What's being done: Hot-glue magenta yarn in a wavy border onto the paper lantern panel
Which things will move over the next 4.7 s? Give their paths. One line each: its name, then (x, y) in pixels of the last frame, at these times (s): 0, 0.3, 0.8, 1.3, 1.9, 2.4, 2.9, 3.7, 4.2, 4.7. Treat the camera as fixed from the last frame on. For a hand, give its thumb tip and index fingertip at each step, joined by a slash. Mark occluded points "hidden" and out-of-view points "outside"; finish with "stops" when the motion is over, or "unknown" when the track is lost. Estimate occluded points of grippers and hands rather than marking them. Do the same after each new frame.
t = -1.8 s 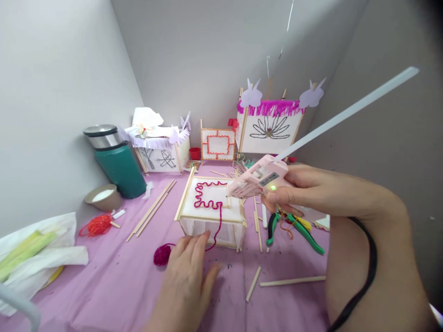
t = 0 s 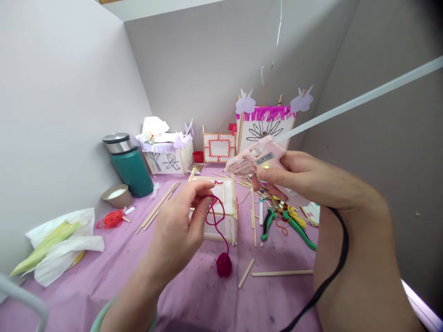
pink hot glue gun: (259, 158) (262, 155) (254, 160) (250, 162) (250, 162) (254, 161) (271, 131) (290, 123) (245, 160) (258, 159)
magenta yarn ball: (224, 265) (223, 264) (220, 266) (214, 254) (231, 267) (249, 241) stops
magenta yarn strand: (216, 205) (213, 228) (209, 245) (208, 233) (224, 238) (227, 258) (213, 233) (205, 222) (206, 214) (206, 214)
left hand: (207, 202)/(212, 191) (198, 234)/(205, 222) (220, 289)/(212, 259) (205, 266)/(211, 245) (226, 251)/(228, 271) (223, 282)/(232, 304) (223, 236)/(222, 230) (209, 232)/(213, 233) (210, 228)/(213, 225) (210, 226)/(212, 220)
right hand: (255, 173)/(266, 191) (258, 170)/(268, 190) (254, 175)/(264, 188) (251, 179)/(266, 191) (249, 179)/(270, 190) (254, 178)/(269, 188) (252, 153)/(254, 156) (269, 139)/(257, 150) (240, 174)/(249, 187) (243, 173)/(238, 166)

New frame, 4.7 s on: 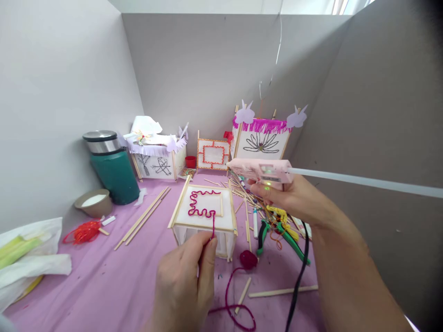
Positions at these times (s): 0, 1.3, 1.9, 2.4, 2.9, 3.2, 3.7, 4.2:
pink hot glue gun: (264, 172) (255, 200) (253, 201) (251, 201) (249, 202) (250, 201) (251, 201) (256, 200)
magenta yarn strand: (213, 236) (216, 195) (208, 210) (204, 219) (203, 220) (205, 219) (206, 216) (212, 203)
left hand: (212, 246)/(214, 238) (211, 191)/(216, 196) (203, 208)/(209, 210) (203, 219)/(206, 217) (202, 217)/(205, 219) (203, 218)/(205, 220) (204, 215)/(205, 218) (211, 204)/(210, 208)
right hand: (250, 187)/(242, 178) (253, 223)/(232, 208) (252, 221)/(231, 208) (250, 221)/(231, 209) (248, 223)/(226, 206) (247, 222)/(227, 206) (249, 221)/(228, 204) (253, 221)/(232, 202)

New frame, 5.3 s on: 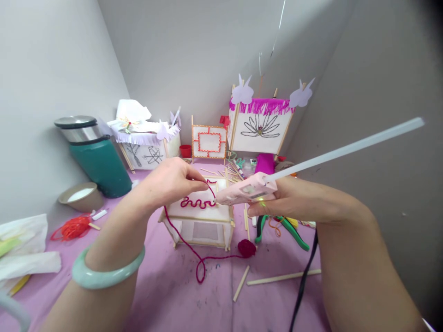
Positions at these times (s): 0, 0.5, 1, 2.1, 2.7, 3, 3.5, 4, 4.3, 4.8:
magenta yarn strand: (210, 187) (206, 190) (207, 190) (208, 191) (211, 195) (212, 195) (215, 195) (215, 195) (215, 196) (215, 202)
left hand: (207, 185)/(208, 189) (204, 185)/(204, 187) (205, 184)/(205, 187) (204, 185)/(204, 188) (209, 190)/(210, 198) (213, 190)/(212, 197) (214, 190)/(216, 195) (213, 191)/(216, 196) (214, 192)/(217, 197) (210, 202)/(214, 206)
right hand: (250, 212)/(229, 197) (249, 214)/(227, 196) (249, 214)/(226, 196) (248, 216)/(226, 200) (251, 215)/(230, 200) (251, 215)/(231, 201) (251, 214)/(228, 196) (252, 214)/(227, 195) (256, 211)/(230, 192) (252, 209)/(226, 186)

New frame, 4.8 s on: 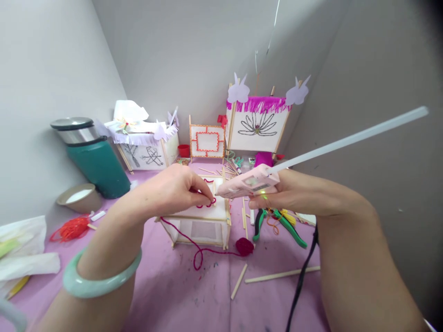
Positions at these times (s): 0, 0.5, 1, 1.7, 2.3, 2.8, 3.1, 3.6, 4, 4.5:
pink hot glue gun: (251, 182) (250, 185) (250, 186) (250, 187) (250, 188) (253, 187) (261, 183) (253, 187) stops
magenta yarn strand: (213, 200) (212, 203) (206, 204) (175, 211) (196, 222) (220, 189) (216, 185) (211, 185) (205, 187) (201, 191)
left hand: (207, 201)/(212, 204) (207, 205)/(212, 209) (205, 207)/(205, 211) (172, 217)/(172, 209) (188, 220)/(188, 227) (215, 185)/(216, 190) (211, 179)/(206, 184) (210, 177)/(201, 184) (202, 180)/(192, 187) (197, 188)/(187, 194)
right hand: (249, 205)/(223, 184) (248, 208)/(225, 190) (249, 211)/(222, 193) (248, 212)/(221, 193) (249, 214)/(222, 194) (252, 213)/(226, 193) (259, 204)/(232, 186) (251, 213)/(222, 191) (251, 212)/(223, 190) (250, 209)/(228, 196)

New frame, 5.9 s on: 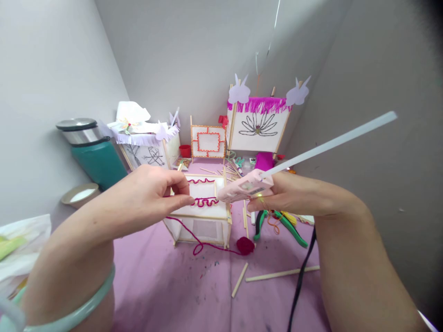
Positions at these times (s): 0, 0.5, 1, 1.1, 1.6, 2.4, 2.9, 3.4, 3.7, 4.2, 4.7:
magenta yarn strand: (198, 199) (192, 203) (191, 200) (191, 200) (189, 201) (191, 198) (190, 200) (188, 199) (189, 197) (203, 182) (201, 192)
left hand: (191, 198)/(179, 206) (188, 202)/(175, 211) (184, 199)/(171, 208) (184, 200)/(172, 208) (182, 201)/(168, 210) (183, 196)/(174, 205) (182, 197)/(173, 206) (176, 197)/(170, 207) (177, 195)/(175, 202) (197, 176)/(195, 182) (197, 187)/(192, 195)

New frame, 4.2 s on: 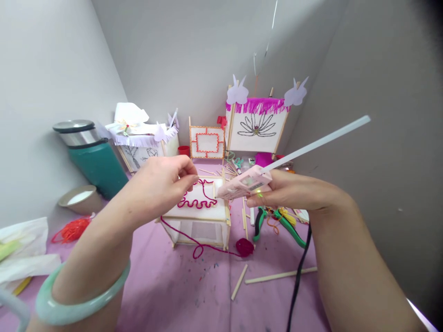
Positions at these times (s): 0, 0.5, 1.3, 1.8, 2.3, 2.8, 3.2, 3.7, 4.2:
magenta yarn strand: (201, 183) (199, 193) (209, 182) (208, 181) (207, 181) (213, 181) (213, 186) (220, 180) (219, 178)
left hand: (195, 177)/(193, 183) (195, 188)/(191, 196) (206, 177)/(207, 179) (206, 176)/(209, 177) (204, 177)/(206, 177) (209, 176)/(215, 177) (216, 178)/(221, 180) stops
right hand: (249, 204)/(226, 192) (247, 205)/(225, 194) (246, 204)/(225, 189) (246, 204)/(226, 189) (244, 203)/(223, 190) (243, 202)/(222, 186) (240, 206)/(217, 186) (238, 206)/(214, 187) (237, 205)/(215, 189)

